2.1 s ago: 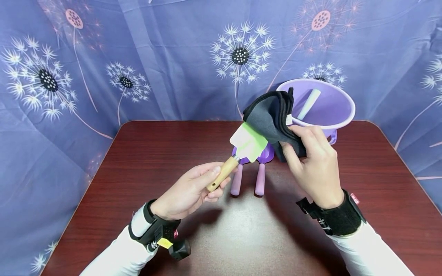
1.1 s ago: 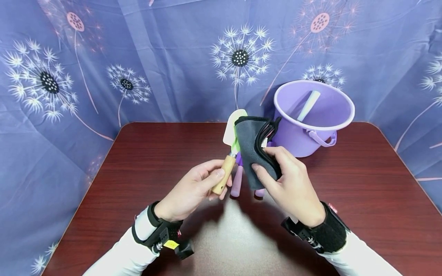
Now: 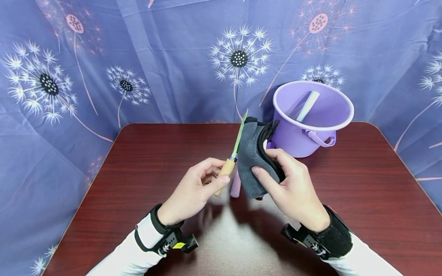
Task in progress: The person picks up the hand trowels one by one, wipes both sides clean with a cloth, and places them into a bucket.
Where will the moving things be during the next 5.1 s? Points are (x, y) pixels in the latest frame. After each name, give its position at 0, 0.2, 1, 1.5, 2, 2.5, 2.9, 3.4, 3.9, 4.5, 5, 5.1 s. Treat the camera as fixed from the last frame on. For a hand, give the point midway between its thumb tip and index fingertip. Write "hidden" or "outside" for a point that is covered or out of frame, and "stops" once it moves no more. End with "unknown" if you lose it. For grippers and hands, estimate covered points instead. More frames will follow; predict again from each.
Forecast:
green trowel with wooden handle: (234, 153) (235, 154) (240, 160) (243, 164) (245, 168) (244, 167) (243, 167) (240, 165) (235, 167) (230, 162) (235, 155) (236, 156)
folded dark gray cloth: (258, 156) (259, 155) (269, 148) (275, 142) (278, 134) (267, 130) (257, 134) (248, 142) (245, 146) (248, 152) (258, 155) (260, 154)
left hand: (232, 173) (232, 174) (236, 180) (238, 184) (240, 189) (239, 190) (237, 189) (234, 186) (232, 182) (231, 175) stops
right hand: (259, 163) (260, 161) (272, 152) (277, 147) (281, 142) (276, 145) (271, 150) (261, 158) (256, 163) (255, 167) (258, 162) (260, 161)

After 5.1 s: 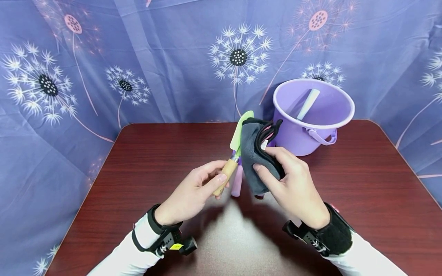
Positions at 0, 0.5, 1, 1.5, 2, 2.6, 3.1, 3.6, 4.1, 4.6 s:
green trowel with wooden handle: (235, 155) (239, 158) (242, 162) (241, 161) (234, 155) (230, 152) (227, 149) (224, 147) (217, 142) (223, 124)
folded dark gray cloth: (260, 153) (265, 152) (272, 149) (276, 143) (274, 149) (265, 164) (259, 174) (255, 174) (244, 177) (246, 185)
left hand: (234, 173) (236, 175) (238, 179) (234, 175) (224, 165) (218, 161) (214, 156) (212, 154) (210, 146) (217, 127)
right hand: (260, 160) (266, 156) (273, 149) (280, 143) (279, 147) (267, 157) (260, 168) (257, 170) (254, 177) (254, 185)

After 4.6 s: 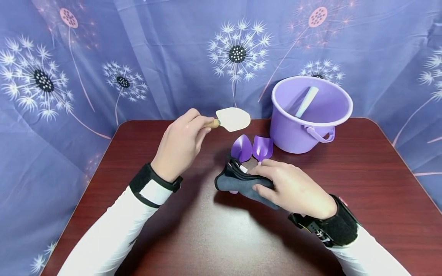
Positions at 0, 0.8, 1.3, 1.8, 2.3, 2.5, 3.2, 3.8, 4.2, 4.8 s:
green trowel with wooden handle: (222, 121) (275, 86) (288, 104) (286, 107) (283, 103) (282, 99) stops
folded dark gray cloth: (244, 182) (244, 184) (245, 185) (245, 185) (247, 185) (246, 185) (254, 174) (264, 153) stops
pointed purple trowel with pink handle: (240, 159) (240, 159) (240, 159) (240, 159) (240, 159) (240, 159) (240, 159) (240, 159) (235, 163) (224, 161)
left hand: (215, 125) (271, 86) (285, 96) (285, 95) (288, 94) (285, 89) (228, 107) (232, 162) (238, 174) (222, 168)
right hand: (253, 183) (253, 187) (254, 188) (255, 189) (255, 189) (256, 189) (265, 176) (275, 156) stops

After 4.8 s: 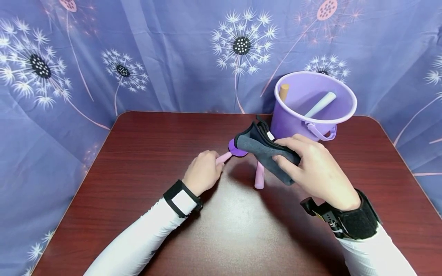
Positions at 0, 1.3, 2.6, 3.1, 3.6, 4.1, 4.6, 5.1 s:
folded dark gray cloth: (265, 148) (245, 134) (263, 123) (273, 119) (260, 132) (258, 142) (251, 143) (250, 139)
pointed purple trowel with pink handle: (229, 155) (217, 146) (256, 136) (255, 129) (250, 141) (255, 143) (248, 147) (253, 148)
left hand: (223, 163) (217, 150) (222, 152) (219, 149) (226, 156) stops
right hand: (276, 153) (263, 146) (283, 133) (289, 132) (269, 147) (261, 150) (258, 153) (263, 151)

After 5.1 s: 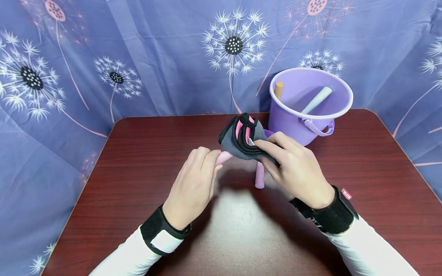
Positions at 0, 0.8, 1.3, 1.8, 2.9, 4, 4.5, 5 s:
folded dark gray cloth: (245, 140) (259, 127) (268, 121) (267, 123) (250, 144) (246, 149) (246, 139) (255, 130)
pointed purple trowel with pink handle: (229, 155) (234, 146) (229, 141) (228, 140) (228, 146) (223, 147) (228, 151) (235, 148)
left hand: (222, 158) (217, 154) (211, 151) (211, 150) (218, 154) (217, 153) (222, 156) (222, 158)
right hand: (259, 150) (274, 139) (283, 132) (282, 135) (254, 157) (246, 157) (257, 150) (269, 140)

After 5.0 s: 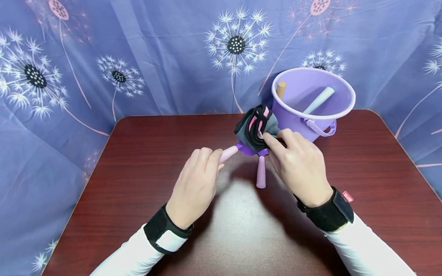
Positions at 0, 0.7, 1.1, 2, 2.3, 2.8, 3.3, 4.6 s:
folded dark gray cloth: (257, 130) (271, 118) (271, 118) (250, 142) (251, 148) (251, 147) (254, 135) (273, 118)
pointed purple trowel with pink handle: (238, 148) (231, 141) (230, 140) (227, 143) (227, 144) (228, 145) (235, 148) (229, 141)
left hand: (224, 157) (215, 150) (212, 150) (216, 152) (217, 153) (219, 154) (223, 156) (212, 151)
right hand: (271, 140) (286, 129) (285, 130) (257, 157) (253, 158) (253, 156) (265, 147) (287, 131)

